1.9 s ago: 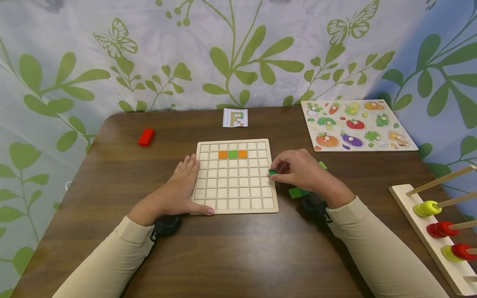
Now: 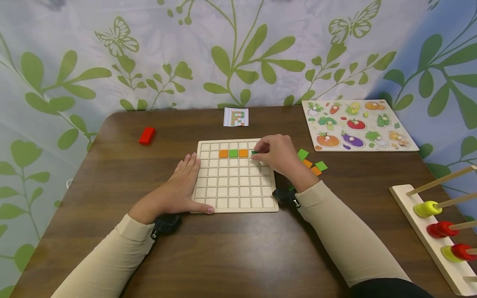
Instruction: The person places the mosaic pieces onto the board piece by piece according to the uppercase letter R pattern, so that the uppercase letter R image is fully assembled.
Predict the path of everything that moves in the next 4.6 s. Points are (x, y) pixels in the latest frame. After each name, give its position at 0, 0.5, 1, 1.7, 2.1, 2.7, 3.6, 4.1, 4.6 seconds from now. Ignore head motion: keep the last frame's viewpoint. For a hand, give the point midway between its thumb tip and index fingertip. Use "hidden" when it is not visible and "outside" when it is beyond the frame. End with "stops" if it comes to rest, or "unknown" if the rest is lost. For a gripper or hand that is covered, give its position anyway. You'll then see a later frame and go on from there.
right hand: (257, 156) (254, 155) (254, 155) (256, 154) (260, 151) (281, 152) (296, 156) (297, 159) (295, 166)

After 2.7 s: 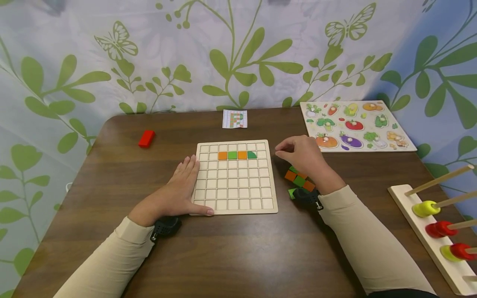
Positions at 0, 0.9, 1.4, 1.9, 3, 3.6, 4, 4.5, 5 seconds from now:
right hand: (280, 153) (295, 157) (296, 160) (294, 166) (295, 174) (292, 187) (293, 193) stops

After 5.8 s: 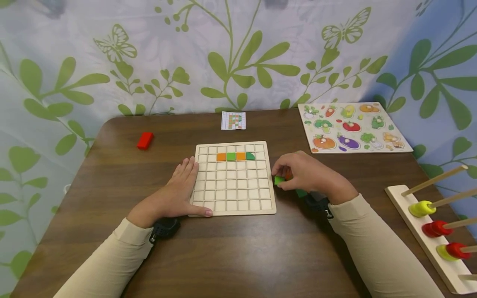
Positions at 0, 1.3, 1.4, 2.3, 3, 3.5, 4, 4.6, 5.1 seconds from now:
light green square tile: (279, 180) (252, 164) stops
right hand: (280, 181) (253, 166) (252, 166) (262, 166) (295, 170) (300, 174) (299, 182) (300, 192) (300, 196)

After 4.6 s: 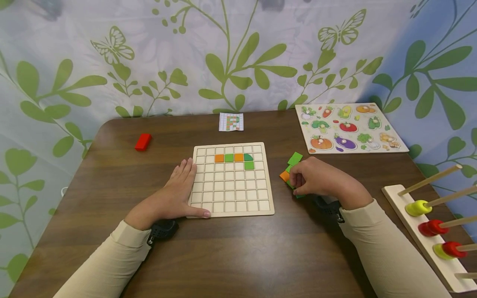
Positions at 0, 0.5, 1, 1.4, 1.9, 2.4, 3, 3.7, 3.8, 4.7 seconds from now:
dark green quarter-circle tile: (299, 195) (297, 194) (295, 194) (293, 191) (287, 181) (286, 179) (278, 182) (257, 173) (254, 173) (249, 175)
right hand: (298, 192) (298, 196) (297, 196) (295, 195) (290, 183) (286, 183) (283, 181) (262, 171) (259, 171) (254, 173)

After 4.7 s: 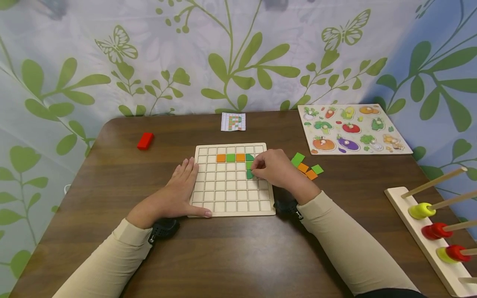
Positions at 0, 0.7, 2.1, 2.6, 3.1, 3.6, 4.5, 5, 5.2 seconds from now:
orange square tile: (305, 190) (305, 190) (305, 190) (305, 190) (305, 190) (306, 192) (305, 189) (302, 184) (300, 180)
right hand: (256, 173) (256, 172) (296, 165) (293, 171) (302, 181) (310, 187) (309, 191) (307, 186) (305, 183)

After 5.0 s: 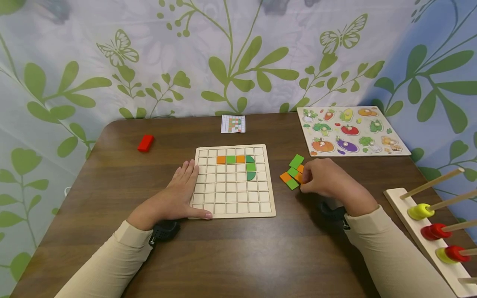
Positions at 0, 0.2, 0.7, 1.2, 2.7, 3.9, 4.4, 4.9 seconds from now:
orange square tile: (302, 185) (300, 181) (279, 171) (259, 166) (241, 177) stops
right hand: (307, 187) (304, 184) (282, 173) (262, 167) (242, 179) (276, 169) (293, 172) (294, 180)

